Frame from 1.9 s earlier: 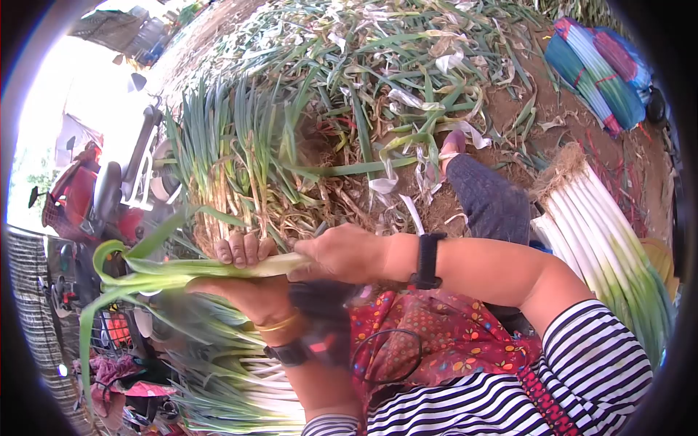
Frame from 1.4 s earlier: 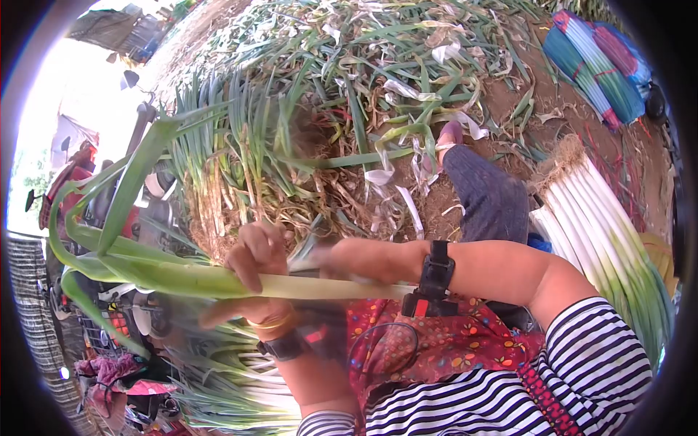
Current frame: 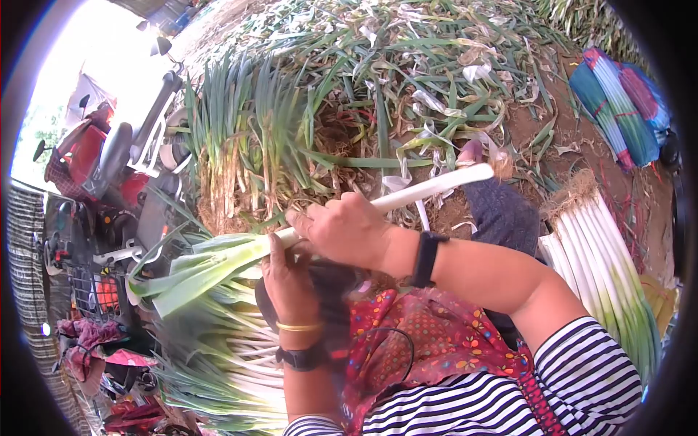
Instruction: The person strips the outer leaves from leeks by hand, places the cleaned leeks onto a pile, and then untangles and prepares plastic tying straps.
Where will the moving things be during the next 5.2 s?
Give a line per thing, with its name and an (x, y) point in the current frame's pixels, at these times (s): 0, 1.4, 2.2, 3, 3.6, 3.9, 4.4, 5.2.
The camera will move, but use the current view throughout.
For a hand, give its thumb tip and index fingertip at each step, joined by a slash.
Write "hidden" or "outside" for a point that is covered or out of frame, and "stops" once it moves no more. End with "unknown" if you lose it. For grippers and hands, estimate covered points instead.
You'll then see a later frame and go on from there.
leek with bent green leaves: (286, 237) (209, 270) (186, 336) (231, 340) hidden hidden hidden hidden
bunch of unpeeled leeks: hidden hidden hidden hidden (307, 154) (307, 154) (307, 154) (294, 124)
left hand: (304, 251)/(281, 232) (165, 276)/(168, 269) (185, 327)/(188, 331) (251, 347)/(246, 348) (240, 194)/(243, 188) (257, 174)/(261, 168) (257, 168)/(264, 164) (267, 160)/(272, 157)
right hand: (306, 254)/(300, 221) (357, 236)/(344, 212) (356, 213)/(326, 191) (339, 255)/(330, 246) (356, 202)/(360, 199) (365, 202)/(369, 198) (328, 146)/(337, 134) (295, 153)/(308, 165)

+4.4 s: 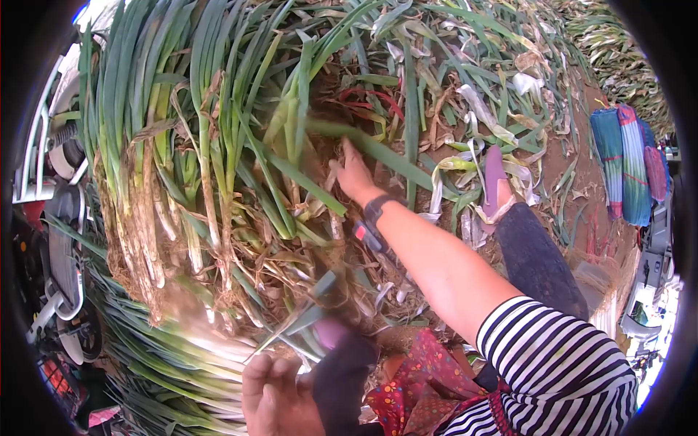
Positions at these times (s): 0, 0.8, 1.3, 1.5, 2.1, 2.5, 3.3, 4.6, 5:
long leek with straight leaves: hidden hidden hidden hidden (337, 192) (421, 215) hidden outside outside
bunch of unpeeled leeks: (292, 125) (282, 122) (300, 117) (299, 126) (304, 161) (394, 424) hidden hidden hidden
left hand: (262, 392)/(264, 353) (292, 382)/(297, 355) (310, 361)/(311, 336) (303, 359)/(303, 337) outside/(319, 397) outside outside/(583, 421) unknown
right hand: (331, 160)/(346, 136) (289, 210)/(315, 232) (326, 172)/(342, 145) (310, 150)/(339, 133) (355, 257)/(368, 237) (476, 309)/(466, 313) (600, 434)/(606, 415) (630, 389)/(628, 378) unknown

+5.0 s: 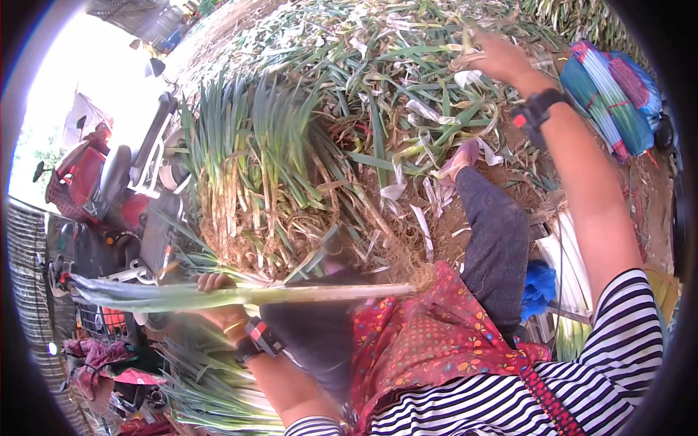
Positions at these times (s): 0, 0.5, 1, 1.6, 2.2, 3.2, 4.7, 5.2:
long leek with straight leaves: (251, 295) (304, 248) (315, 255) (245, 289) (244, 274) (286, 278) (309, 264) (314, 276)
left hand: (175, 313)/(193, 279) (225, 248)/(235, 218) (250, 241)/(269, 227) (169, 272)/(180, 275) (181, 284)/(196, 277) (204, 293)/(226, 264) (278, 242)/(292, 236) (226, 278)/(249, 219)
right hand: (469, 53)/(472, 39) (326, 261)/(327, 247) (377, 209)/(364, 226) (457, 281)/(469, 273) (485, 36)/(488, 15) (433, 102)/(438, 112) (346, 273)/(346, 261) (386, 198)/(376, 204)

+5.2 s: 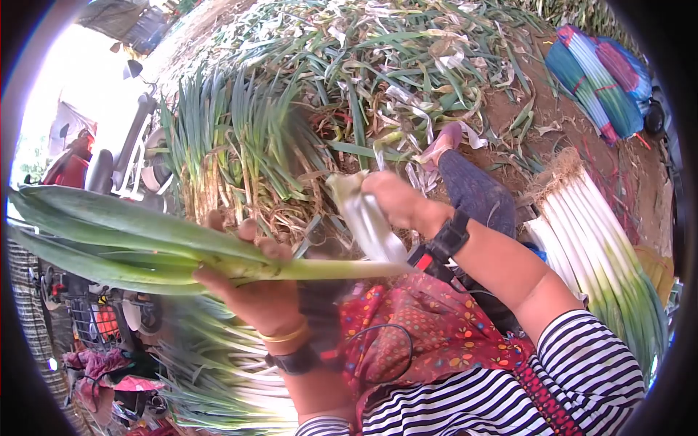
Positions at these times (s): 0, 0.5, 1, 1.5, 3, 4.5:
long leek with straight leaves: (284, 269) (236, 279) (208, 309) (259, 293) (185, 338) hidden
left hand: (193, 276)/(215, 213) (146, 272)/(161, 242) (143, 329)/(146, 306) (194, 299)/(209, 249) (181, 323)/(185, 305) (271, 308)/(257, 298)
right hand: (363, 185)/(353, 191) (413, 265)/(411, 257) (500, 124)/(498, 92) (270, 312)/(276, 277) (336, 346)/(328, 328) (399, 217)/(400, 202)

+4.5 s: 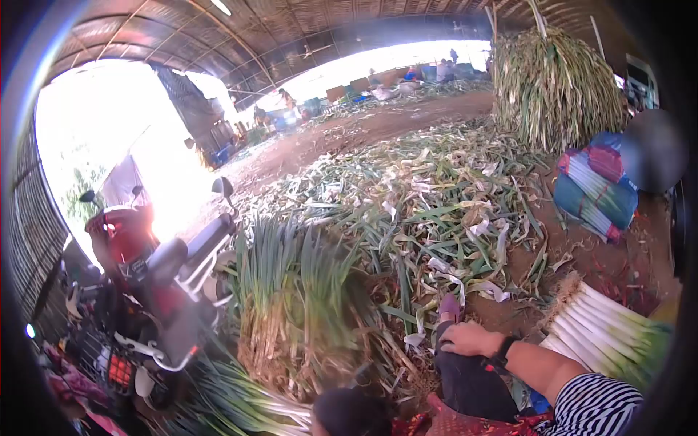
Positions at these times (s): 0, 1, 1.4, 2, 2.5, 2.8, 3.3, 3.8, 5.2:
long leek with bushy roots: hidden (369, 316) (369, 316) (359, 313) (329, 285) (363, 292) (349, 292) (325, 307) (288, 340)
left hand: (336, 410)/(321, 404) (329, 318)/(330, 315) (304, 313)/(309, 309) (303, 314)/(311, 311) (327, 313)/(332, 309) (352, 304)/(365, 301) (358, 303)/(359, 298) (334, 306)/(334, 305) (250, 332)/(251, 336)
right hand: (442, 348)/(442, 339) (401, 321)/(403, 317) (396, 349)/(400, 347) (382, 360)/(387, 362) (401, 329)/(393, 334) (434, 378)/(427, 377) (371, 323)/(375, 311) (369, 304)/(366, 310) (488, 224)/(493, 207)

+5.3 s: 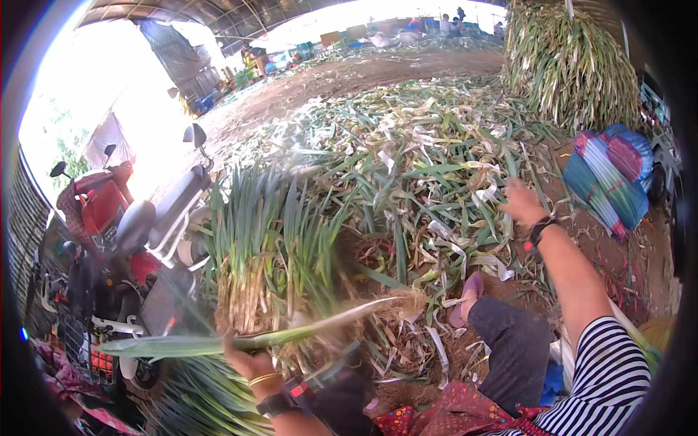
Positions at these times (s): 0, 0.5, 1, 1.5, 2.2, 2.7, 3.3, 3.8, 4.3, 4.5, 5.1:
long leek with bushy roots: (267, 339) (301, 309) (329, 307) (337, 307) (327, 303) (293, 324) (275, 339) (265, 336) (309, 323) (307, 326) (310, 338)
peeled green and white leek leaf: hidden hidden (328, 276) (339, 282) (383, 263) (376, 308) (429, 289) (493, 222) (511, 274) stops
left hand: (230, 331)/(230, 331) (309, 302)/(297, 288) (328, 299)/(324, 294) (335, 303)/(327, 290) (323, 305)/(320, 285) (253, 301)/(267, 309) (222, 327)/(238, 334) (217, 323)/(237, 330) (284, 293)/(292, 301) (287, 295)/(294, 293) (275, 319)/(291, 312)
right hand: (500, 209)/(509, 180) (319, 324)/(324, 308) (350, 297)/(353, 302) (357, 294)/(359, 302) (375, 270)/(365, 280) (392, 324)/(387, 318) (483, 278)/(488, 269) (517, 196)/(527, 172) (351, 347)/(349, 323) (351, 344)/(340, 346) (364, 351)/(355, 365)

